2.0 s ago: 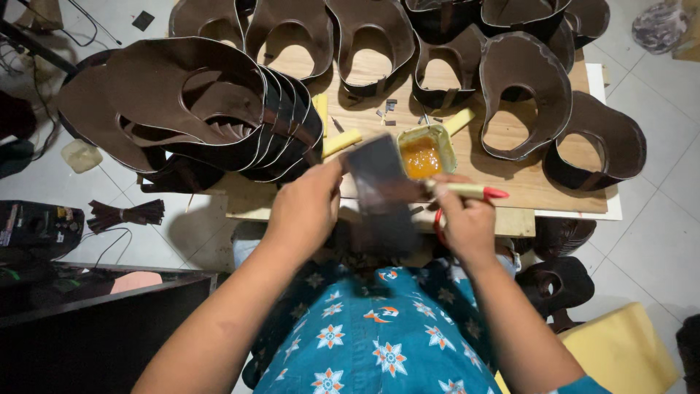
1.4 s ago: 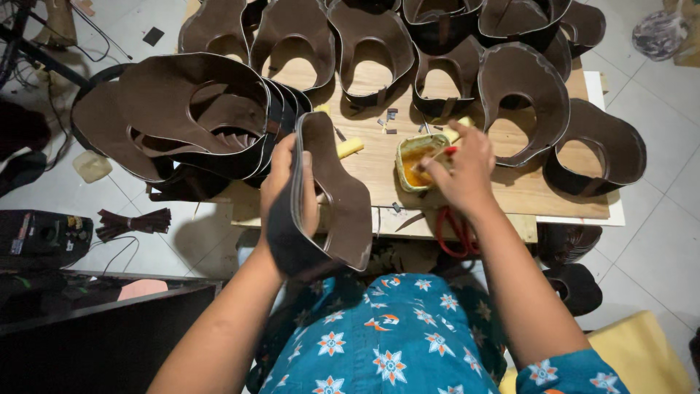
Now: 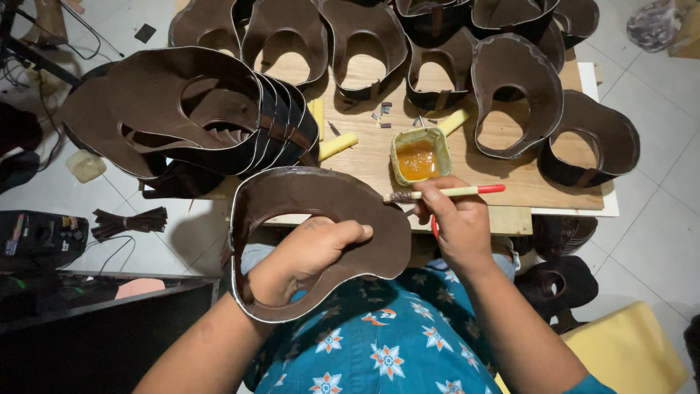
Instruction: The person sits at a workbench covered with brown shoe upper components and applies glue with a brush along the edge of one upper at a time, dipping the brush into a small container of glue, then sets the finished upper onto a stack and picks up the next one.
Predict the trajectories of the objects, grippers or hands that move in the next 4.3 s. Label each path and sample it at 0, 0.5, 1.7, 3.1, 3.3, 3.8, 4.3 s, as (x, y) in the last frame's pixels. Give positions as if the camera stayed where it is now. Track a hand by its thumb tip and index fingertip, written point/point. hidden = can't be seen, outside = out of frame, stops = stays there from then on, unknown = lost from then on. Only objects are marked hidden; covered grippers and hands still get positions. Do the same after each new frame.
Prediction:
black and brown shoe upper: (317, 235) (318, 244) (320, 220) (316, 256) (328, 264) (359, 218) (363, 231)
glue brush with red-tipped handle: (446, 193) (444, 194) (435, 145) (452, 184) (448, 189) (460, 168) (467, 148)
left hand: (367, 228)/(373, 247) (368, 233)/(359, 266) (303, 181)/(314, 127) (342, 206)/(362, 236) (344, 199)/(363, 159) (361, 189)/(354, 161) (369, 204)/(372, 185)
right hand: (431, 191)/(420, 187) (425, 197)/(419, 191) (418, 155)/(440, 133) (428, 185)/(423, 182) (429, 187)/(423, 185) (442, 168)/(438, 150) (438, 146)/(439, 135)

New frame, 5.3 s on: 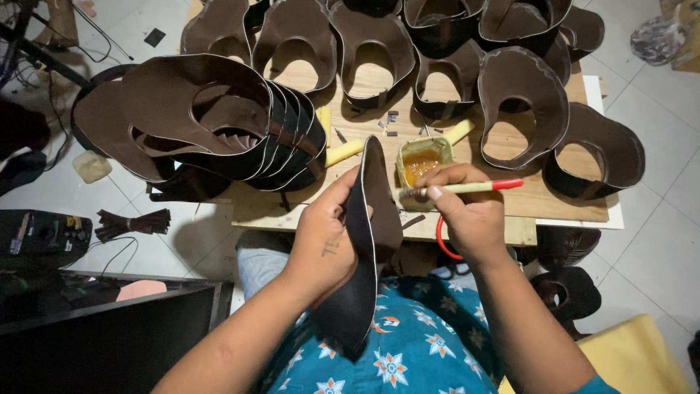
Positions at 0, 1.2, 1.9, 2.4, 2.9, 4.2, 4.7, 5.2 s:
black and brown shoe upper: (363, 246) (364, 243) (346, 237) (343, 228) (345, 221) (323, 199) (328, 200) (333, 207)
glue brush with red-tipped handle: (459, 188) (456, 179) (446, 184) (436, 213) (442, 212) (473, 168) (432, 210) (433, 201)
left hand: (364, 214)/(375, 164) (336, 218)/(347, 182) (369, 216)/(372, 214) (365, 209)/(362, 204) (358, 204)/(350, 200) (333, 194)/(335, 193) (351, 201)/(347, 207) (356, 203)/(351, 208)
right hand: (433, 190)/(434, 182) (444, 179)/(452, 175) (428, 191)/(425, 178) (415, 214)/(411, 206) (416, 217)/(412, 210) (454, 169)/(458, 162) (416, 210)/(410, 200) (416, 208)/(411, 198)

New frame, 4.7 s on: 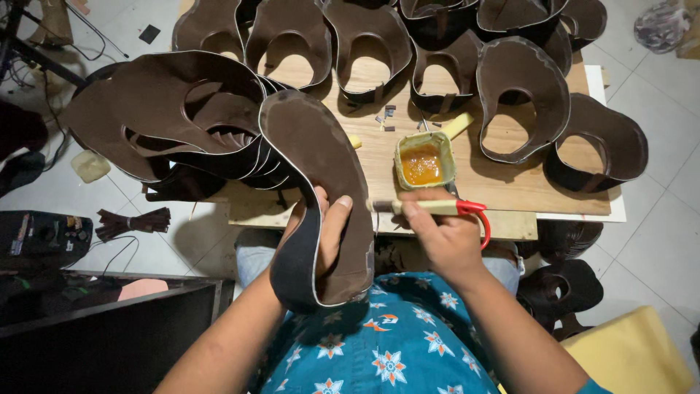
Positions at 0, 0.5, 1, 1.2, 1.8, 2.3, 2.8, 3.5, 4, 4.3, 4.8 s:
black and brown shoe upper: (323, 199) (328, 206) (322, 192) (315, 194) (327, 203) (320, 190) (323, 202) (342, 226) (366, 195) (328, 192) (380, 195)
glue brush with red-tipped handle: (429, 207) (429, 199) (415, 239) (427, 239) (428, 208) (415, 245) (425, 223) (479, 164) (460, 206) (465, 198) (465, 198)
left hand: (345, 200)/(342, 206) (351, 201)/(346, 206) (342, 194)/(338, 193) (337, 189)/(331, 194) (346, 197)/(341, 204) (340, 191)/(334, 195) (345, 206)/(347, 202) (337, 223)/(339, 211) (317, 193)/(306, 167) (325, 192)/(318, 180) (358, 207)/(355, 185)
right hand: (413, 207)/(406, 197) (412, 206)/(407, 196) (396, 243)/(395, 231) (396, 245)/(398, 234) (411, 212)/(407, 199) (394, 246)/(393, 234) (401, 228)/(398, 214) (456, 166)/(457, 154) (454, 206)/(483, 189) (437, 238)/(446, 208) (446, 232)/(401, 209)

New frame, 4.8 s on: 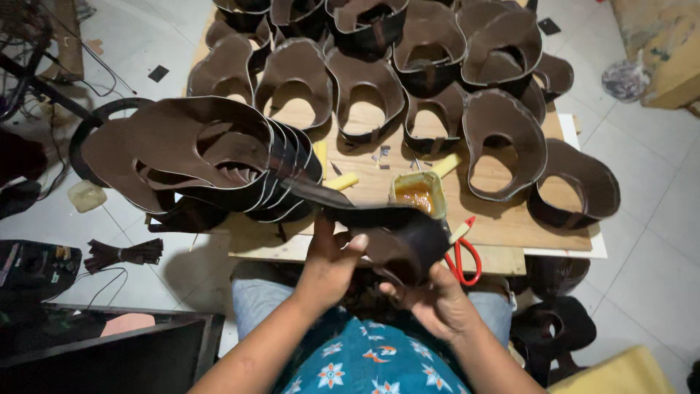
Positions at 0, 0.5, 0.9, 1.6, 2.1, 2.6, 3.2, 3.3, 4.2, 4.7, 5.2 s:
black and brown shoe upper: (377, 228) (357, 62) outside (294, 55) stops
black and brown shoe upper: (200, 144) (200, 144) (200, 144) (196, 147) (203, 130) (384, 164) (370, 240) (355, 244) (320, 227) (319, 222) (329, 217)
glue brush with red-tipped handle: (459, 231) (459, 231) (459, 231) (459, 231) (459, 231) (459, 231) (459, 231) (452, 235) (450, 197) (429, 196) (442, 221)
left hand: (357, 238)/(354, 218) (341, 233)/(333, 233) (346, 237)/(334, 233) (348, 242)/(341, 226) (346, 239)/(335, 224) (316, 224)/(346, 231) (345, 261)/(350, 233) (339, 257)/(343, 230) (323, 250)/(327, 247) (319, 244)/(324, 253) (330, 238)/(338, 243)
right hand: (440, 264)/(397, 241) (386, 106)/(370, 111) (284, 22)/(336, 14) (236, 180)/(232, 165) (209, 156)/(217, 148) (400, 196)/(399, 169) (430, 261)/(415, 265) (444, 235)/(436, 240) (439, 201)/(443, 197) (418, 201)/(428, 193) (424, 226)/(425, 217)

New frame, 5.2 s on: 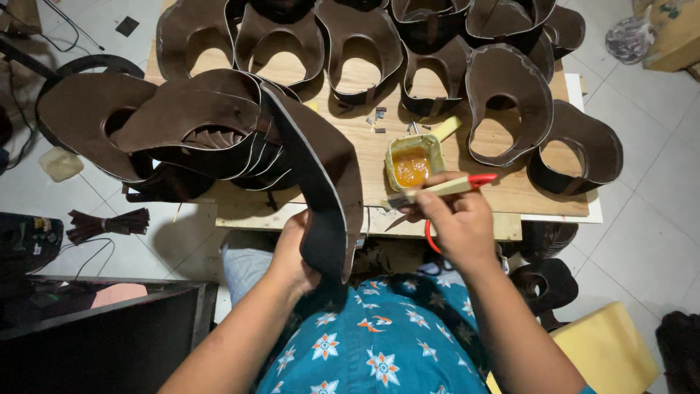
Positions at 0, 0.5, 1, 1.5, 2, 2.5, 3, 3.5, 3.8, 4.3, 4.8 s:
black and brown shoe upper: (323, 186) (323, 187) (337, 193) (329, 201) (306, 218) (335, 254) (327, 222) (331, 241) (326, 244) (344, 257) (341, 255)
glue brush with red-tipped handle: (442, 189) (406, 205) (406, 204) (401, 210) (423, 203) (408, 211) (438, 155) (432, 158) (447, 184) (406, 206) (404, 212)
left hand: (325, 208)/(332, 213) (328, 210)/(338, 218) (335, 224)/(334, 213) (325, 209)/(338, 208) (337, 216)/(340, 198) (345, 216)/(351, 204) (335, 215)/(329, 190) (330, 214)/(333, 199) (343, 215)/(345, 202) (350, 212)/(354, 203) (348, 212)/(351, 200)
right hand: (424, 195)/(425, 185) (386, 212)/(388, 203) (387, 209)/(392, 200) (382, 218)/(388, 210) (394, 209)/(403, 199) (382, 214)/(390, 210) (424, 159)/(435, 156) (424, 162)/(435, 157) (440, 180)/(436, 182) (390, 217)/(390, 210) (383, 227)/(388, 213)

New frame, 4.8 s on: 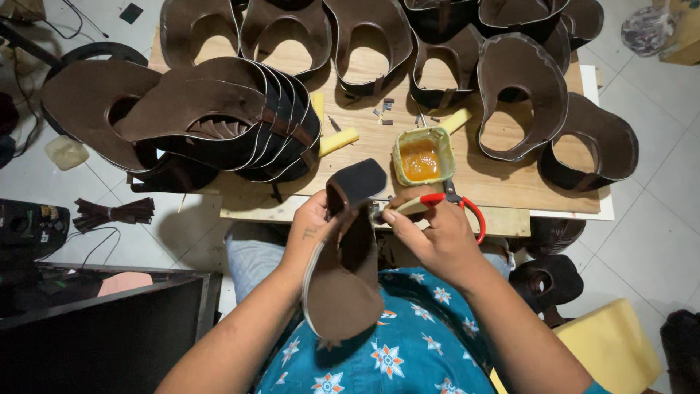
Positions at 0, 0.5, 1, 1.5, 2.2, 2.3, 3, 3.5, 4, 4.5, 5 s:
black and brown shoe upper: (346, 250) (341, 259) (347, 254) (334, 266) (335, 256) (336, 259) (337, 269) (336, 257) (329, 248) (326, 242) (321, 239)
glue brush with red-tipped handle: (411, 207) (417, 207) (403, 229) (433, 157) (421, 201) (418, 202) (433, 205) (430, 207) (437, 208) (431, 205) (430, 149)
left hand: (353, 206)/(357, 193) (343, 200)/(342, 180) (346, 206)/(330, 172) (330, 214)/(319, 178) (339, 213)/(329, 187) (336, 212)/(331, 188) (333, 212)/(337, 196) (342, 202)/(342, 185) (356, 234)/(354, 208) (354, 220)/(353, 195) (341, 240)/(339, 222)
right hand: (389, 221)/(395, 208) (394, 220)/(398, 206) (388, 236)/(390, 229) (424, 162)/(435, 156) (405, 208)/(401, 202) (400, 212)/(395, 206) (411, 216)/(412, 203) (406, 213)/(410, 202) (414, 215)/(416, 206) (411, 217)/(413, 204) (421, 154)/(424, 144)

